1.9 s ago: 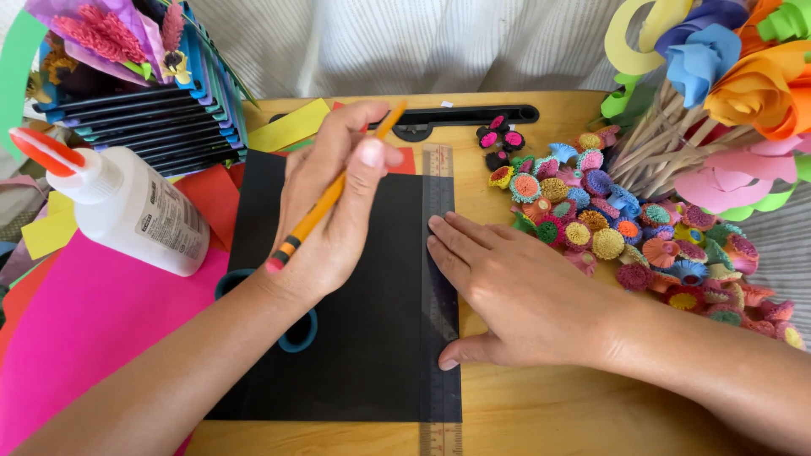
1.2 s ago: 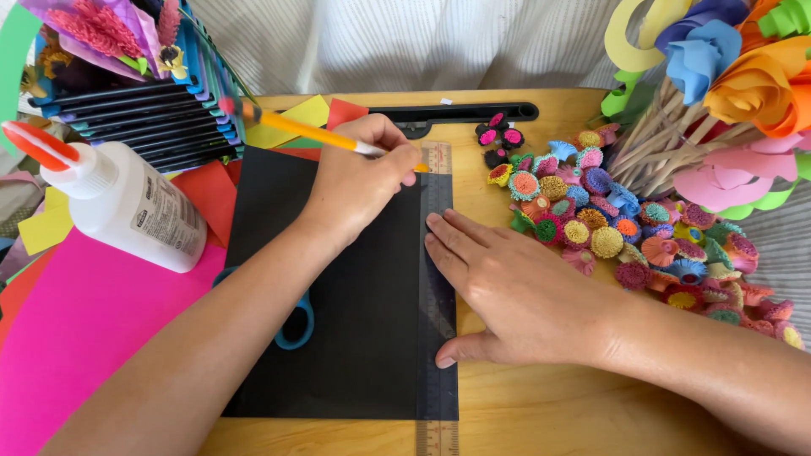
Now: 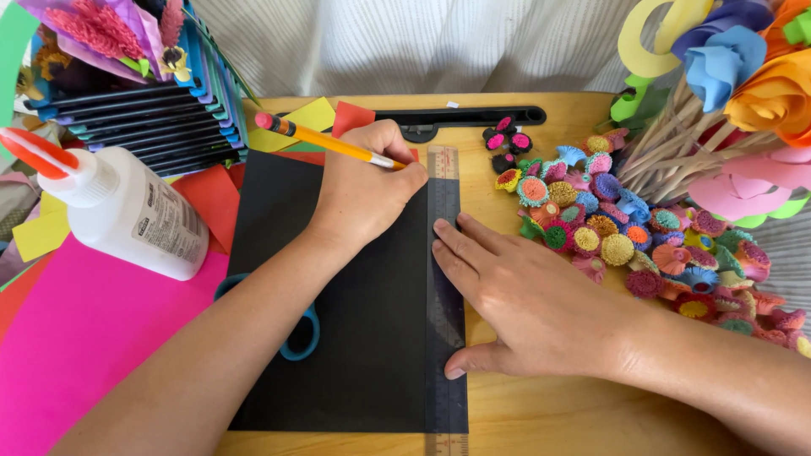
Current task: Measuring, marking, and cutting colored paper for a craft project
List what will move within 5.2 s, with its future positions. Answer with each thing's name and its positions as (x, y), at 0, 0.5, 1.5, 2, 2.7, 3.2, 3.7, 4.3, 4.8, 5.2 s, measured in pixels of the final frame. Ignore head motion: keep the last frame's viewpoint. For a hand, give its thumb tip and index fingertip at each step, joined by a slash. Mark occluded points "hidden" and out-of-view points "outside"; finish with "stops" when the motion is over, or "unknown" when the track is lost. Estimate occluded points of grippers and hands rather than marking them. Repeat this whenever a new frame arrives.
yellow pencil: (345, 149) (351, 155) (363, 164) (375, 184) (366, 296) (359, 405) outside (373, 450) (390, 243) (354, 192)
clear plastic ruler: (445, 307) (445, 309) (452, 307) (454, 312) (452, 314) (449, 314) (441, 313) (439, 310) (442, 309) (466, 313)
left hand: (416, 169)/(406, 175) (416, 172)/(403, 177) (420, 174)/(405, 178) (421, 186)/(404, 190) (421, 273)/(401, 279) (420, 348)/(402, 356) (410, 420)/(386, 430) (412, 439)/(394, 448) (381, 285)/(383, 244) (327, 253)/(344, 213)
right hand: (446, 373)/(436, 243) (446, 377)/(436, 244) (446, 377)/(437, 243) (447, 377)/(438, 244) (449, 375)/(437, 245) (449, 375)/(437, 243) (448, 373)/(434, 243) (450, 373)/(434, 242) (446, 374)/(434, 242) (471, 405)/(447, 264)

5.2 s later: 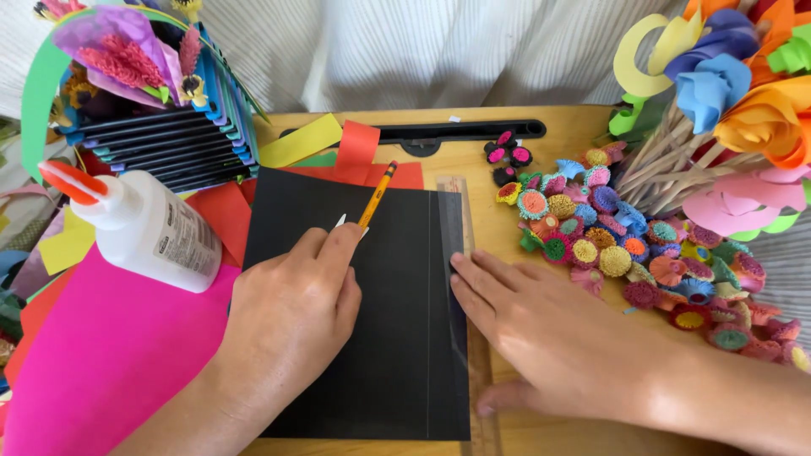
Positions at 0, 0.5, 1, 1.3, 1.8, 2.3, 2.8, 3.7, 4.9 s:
yellow pencil: (365, 219) (407, 244) (425, 287) (443, 302) (482, 291) (490, 264) stops
clear plastic ruler: (469, 329) (500, 341) (499, 272) stops
blue-handled scissors: (338, 225) (338, 225) (338, 225) (338, 225) (338, 225) (338, 225) (338, 225) (338, 225) (324, 282)
left hand: (336, 268)/(353, 230) (389, 306)/(406, 269) (303, 283)/(303, 304) (285, 301)/(292, 307) (369, 301)/(381, 231) (381, 309)/(383, 236) (389, 312)/(385, 239) (391, 316)/(382, 244) (292, 315)/(296, 325)
right hand: (474, 413)/(451, 277) (472, 430)/(453, 314) (451, 442)/(421, 340) (438, 433)/(465, 355) (453, 429)/(481, 364) (454, 378)/(472, 347) (435, 404)/(410, 293) (440, 406)/(415, 300) (442, 385)/(423, 298)

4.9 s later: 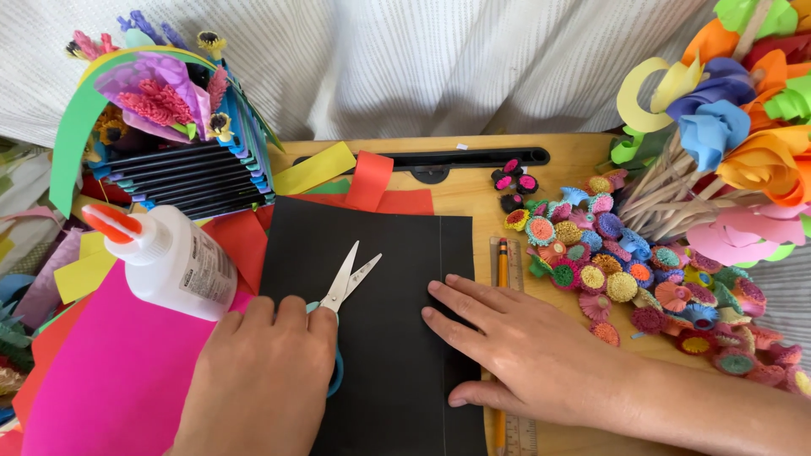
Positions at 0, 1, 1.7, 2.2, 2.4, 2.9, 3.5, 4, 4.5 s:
blue-handled scissors: (332, 300) (331, 302) (447, 311) (370, 244) (367, 243) (374, 251) (379, 261) (399, 286) (412, 348)
black paper sheet: (367, 329) (367, 329) (367, 329) (367, 329) (372, 331) (419, 211) (454, 180) (470, 168) (458, 150)
left hand: (300, 333)/(304, 343) (293, 345)/(289, 345) (414, 357)/(418, 282) (400, 287)/(386, 253) (397, 283)/(386, 252) (409, 311)/(391, 251) (416, 320)/(400, 271) (428, 351)/(422, 299) (425, 423)/(385, 389)
right hand: (448, 401)/(428, 315) (447, 399)/(427, 313) (450, 361)/(431, 302) (465, 287)/(458, 222) (469, 282)/(455, 252) (494, 259)/(509, 186) (508, 240)/(527, 173) (511, 243)/(557, 140) (512, 242)/(575, 129)

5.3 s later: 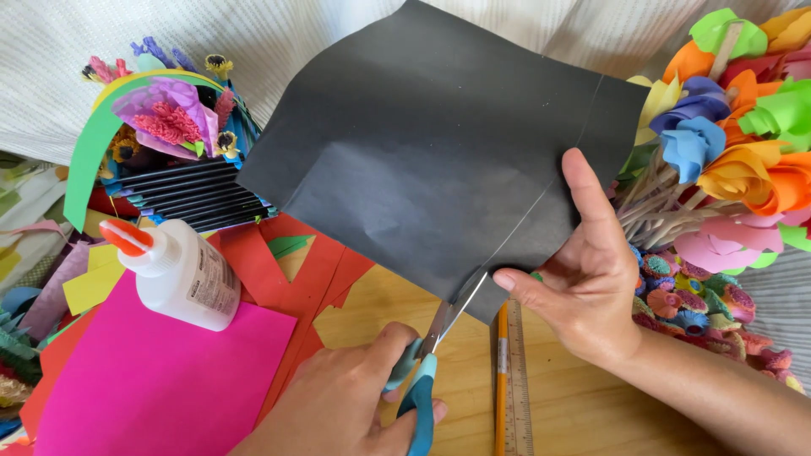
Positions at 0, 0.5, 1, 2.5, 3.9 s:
left hand: (444, 412)/(410, 370) (441, 412)/(408, 375) (444, 413)/(408, 369) (435, 407)/(407, 367) (425, 397)/(412, 375)

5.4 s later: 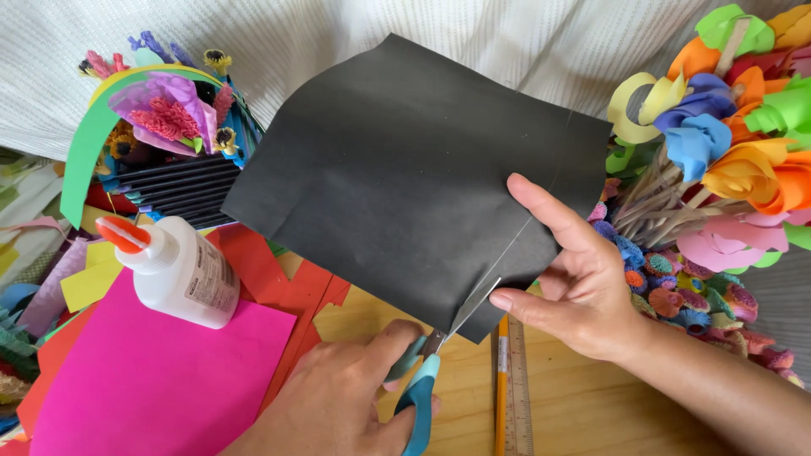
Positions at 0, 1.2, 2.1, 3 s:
left hand: (408, 404)/(425, 349) (402, 404)/(432, 354) (414, 408)/(416, 388) (407, 406)/(403, 389)
right hand: (496, 300)/(517, 186) (502, 295)/(522, 198) (495, 304)/(517, 203) (500, 296)/(518, 209)

